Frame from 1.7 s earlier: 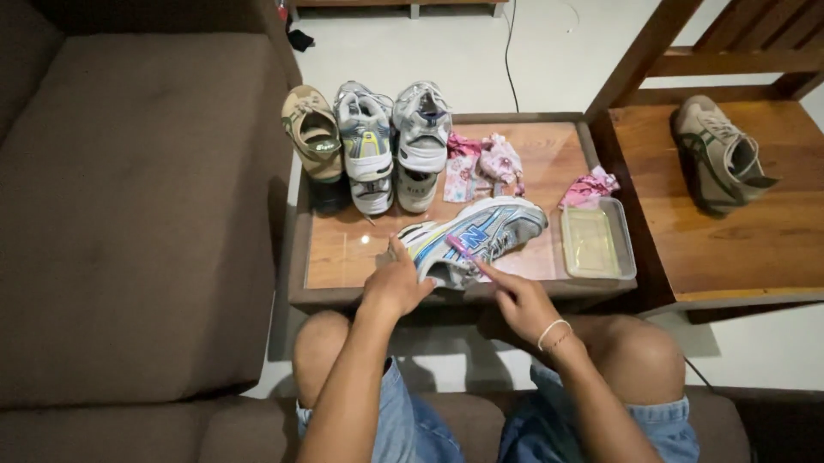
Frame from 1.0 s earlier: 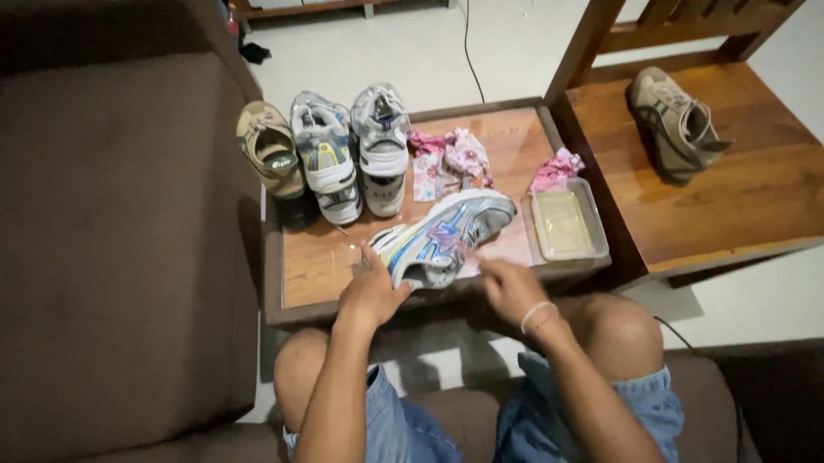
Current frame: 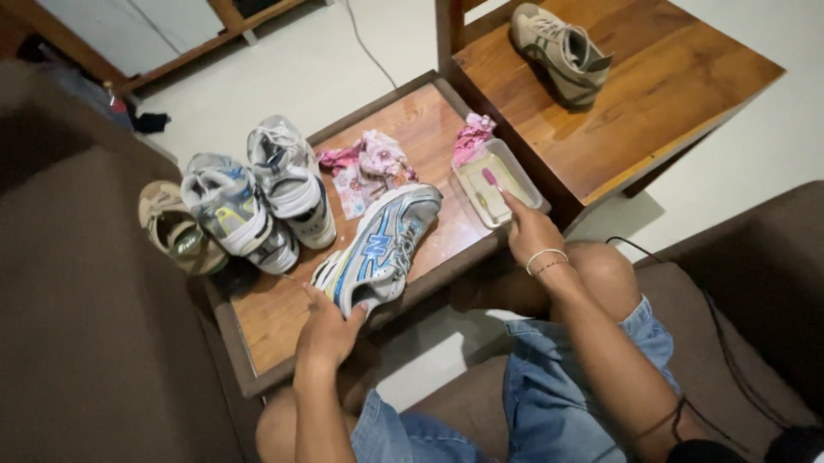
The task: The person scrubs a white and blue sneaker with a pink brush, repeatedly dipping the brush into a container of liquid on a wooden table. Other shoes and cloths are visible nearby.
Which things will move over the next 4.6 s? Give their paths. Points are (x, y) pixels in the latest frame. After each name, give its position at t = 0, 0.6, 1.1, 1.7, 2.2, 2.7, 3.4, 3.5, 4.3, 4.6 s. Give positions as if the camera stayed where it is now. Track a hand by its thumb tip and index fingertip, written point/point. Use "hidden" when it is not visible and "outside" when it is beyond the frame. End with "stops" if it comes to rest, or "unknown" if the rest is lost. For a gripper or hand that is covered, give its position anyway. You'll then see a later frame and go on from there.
pink toothbrush: (498, 188) (399, 218) (381, 255) (368, 273) (389, 221) (379, 261) (384, 238) (391, 223) (369, 270) (371, 269)
white and blue sneaker: (379, 247) (368, 253) stops
left hand: (361, 305)/(306, 286) (350, 311)/(294, 288) (344, 313)/(287, 290) stops
right hand: (514, 222)/(502, 192) (429, 249)/(406, 231) (412, 278)/(393, 266) (412, 288)/(378, 276) (425, 250)/(401, 231) (413, 276)/(394, 269) (417, 259)/(398, 248) (425, 252)/(398, 229) (410, 286)/(381, 273) (412, 277)/(388, 264)

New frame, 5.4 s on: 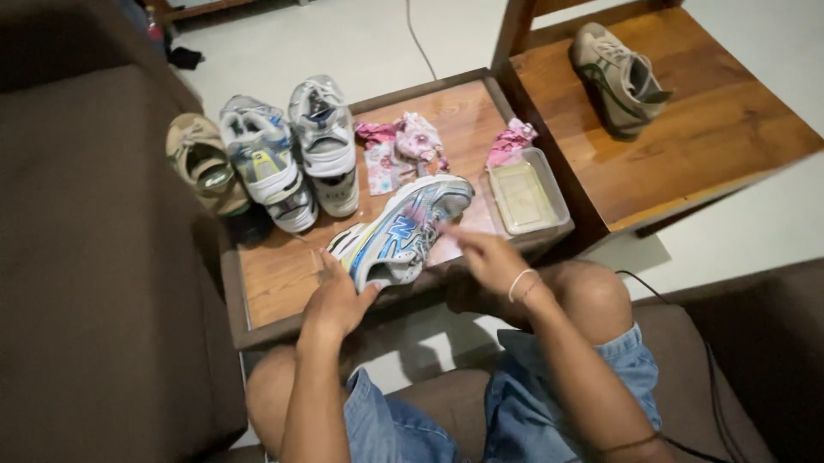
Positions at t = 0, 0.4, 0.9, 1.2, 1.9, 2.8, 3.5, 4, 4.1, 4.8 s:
pink toothbrush: (434, 224) (530, 204) (411, 248) (420, 247) (432, 218) (425, 223) (426, 241) (535, 209) (541, 201) (437, 207)
right hand: (464, 250)/(440, 231) (539, 241)/(532, 211) (447, 277)/(420, 258) (454, 267)/(434, 249) (459, 251)/(438, 229) (456, 256)/(437, 239) (458, 267)/(435, 248) (543, 240)/(536, 214) (542, 239)/(536, 214) (463, 247)/(443, 217)

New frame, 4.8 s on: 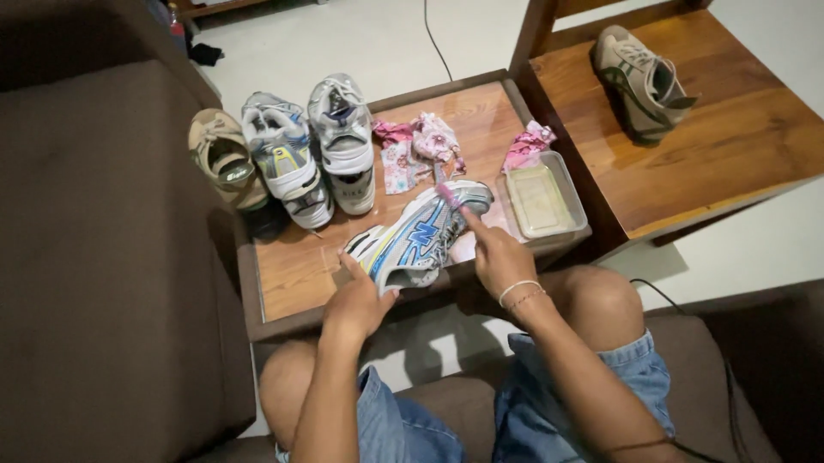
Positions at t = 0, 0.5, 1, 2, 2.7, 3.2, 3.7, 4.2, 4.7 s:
pink toothbrush: (457, 205) (413, 254) (455, 207) (464, 210) (454, 218) (456, 217) (493, 196) (543, 204) (511, 191)
right hand: (481, 245)/(462, 215) (453, 277)/(428, 257) (478, 245)/(460, 212) (489, 249)/(468, 221) (472, 250)/(457, 230) (473, 247)/(461, 232) (503, 232)/(494, 202) (546, 234)/(546, 203) (520, 228)/(513, 190)

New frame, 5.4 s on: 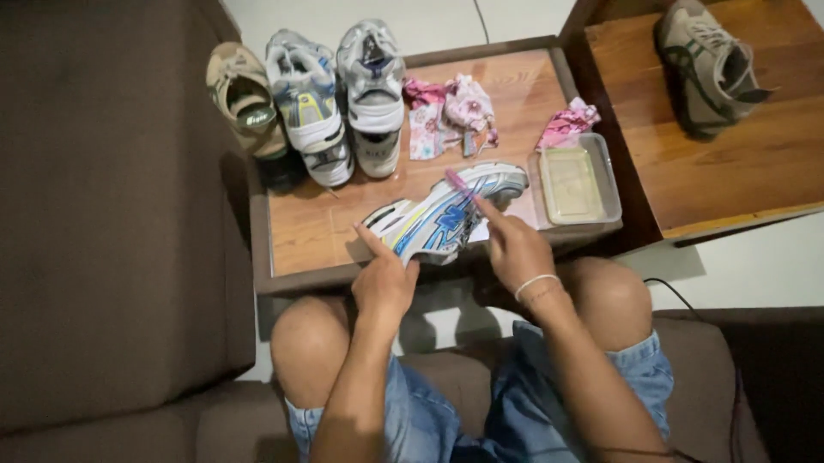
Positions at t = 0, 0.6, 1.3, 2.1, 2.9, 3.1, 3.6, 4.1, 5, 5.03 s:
pink toothbrush: (467, 192) (445, 232) (608, 184) (476, 191) (473, 215) (494, 182) (471, 225) (496, 192) (423, 242) (430, 236)
right hand: (492, 233)/(476, 206) (487, 260)/(458, 236) (605, 217)/(612, 181) (500, 235)/(481, 204) (495, 242)/(478, 228) (513, 226)/(495, 186) (491, 252)/(471, 240) (510, 234)/(497, 209) (456, 275)/(431, 250) (467, 263)/(447, 241)

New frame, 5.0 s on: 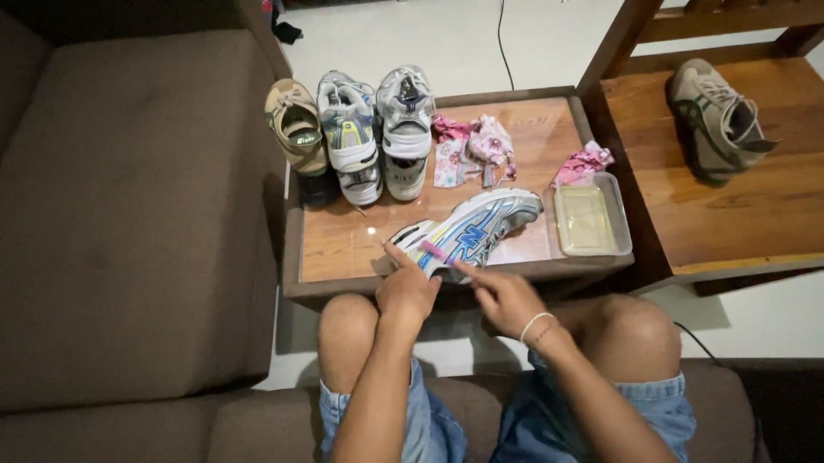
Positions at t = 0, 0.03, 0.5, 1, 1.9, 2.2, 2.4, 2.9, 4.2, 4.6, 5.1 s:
pink toothbrush: (448, 258) (455, 253) (526, 207) (497, 244) (603, 235) (600, 219) (524, 232) (457, 262) (470, 222) (502, 216) (536, 218)
left hand: (437, 278)/(383, 245) (438, 278)/(384, 244) (437, 275)/(386, 245) (443, 272)/(391, 244) (446, 274)/(389, 241) (446, 275)/(389, 241) (445, 278)/(392, 244) (436, 281)/(385, 248) (437, 296)/(389, 242) (445, 293)/(390, 242) (438, 280)/(403, 239)
right hand: (478, 292)/(456, 266) (489, 281)/(471, 259) (540, 251)/(531, 222) (515, 275)/(508, 263) (608, 273)/(603, 241) (600, 258)/(599, 225) (537, 270)/(520, 243) (490, 287)/(469, 272) (498, 254)/(477, 229) (529, 251)/(510, 225) (553, 253)/(540, 222)

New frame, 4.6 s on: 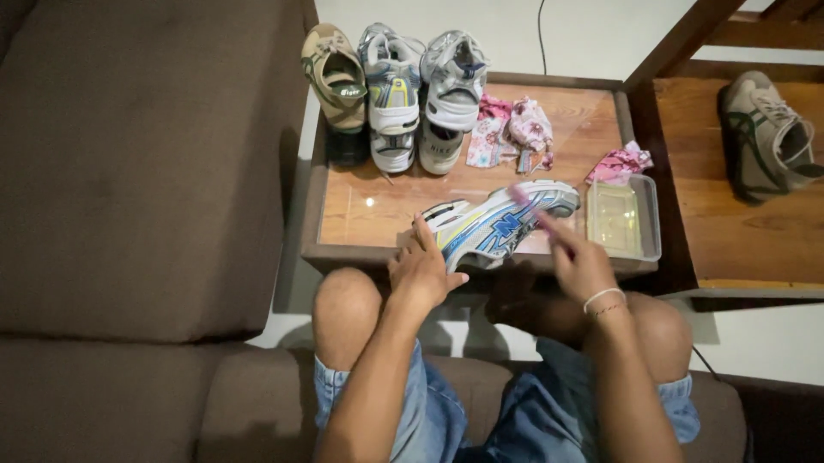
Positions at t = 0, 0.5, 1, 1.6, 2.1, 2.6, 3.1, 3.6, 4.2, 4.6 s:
pink toothbrush: (532, 208) (564, 215) (525, 234) (543, 208) (509, 242) (553, 214) (540, 231) (633, 242) (498, 244) (544, 220)
left hand: (464, 277)/(414, 217) (456, 263)/(427, 217) (458, 265)/(427, 222) (460, 254)/(428, 203) (460, 263)/(434, 206) (460, 257)/(434, 215) (462, 257)/(434, 212) (462, 261)/(436, 216) (460, 262)/(432, 215) (464, 258)/(431, 210)
right hand: (553, 247)/(538, 218) (575, 253)/(567, 219) (547, 269)/(530, 239) (546, 255)/(538, 227) (529, 277)/(512, 251) (566, 256)/(554, 227) (558, 266)/(548, 246) (628, 272)/(633, 248) (524, 278)/(508, 259) (558, 262)/(545, 238)

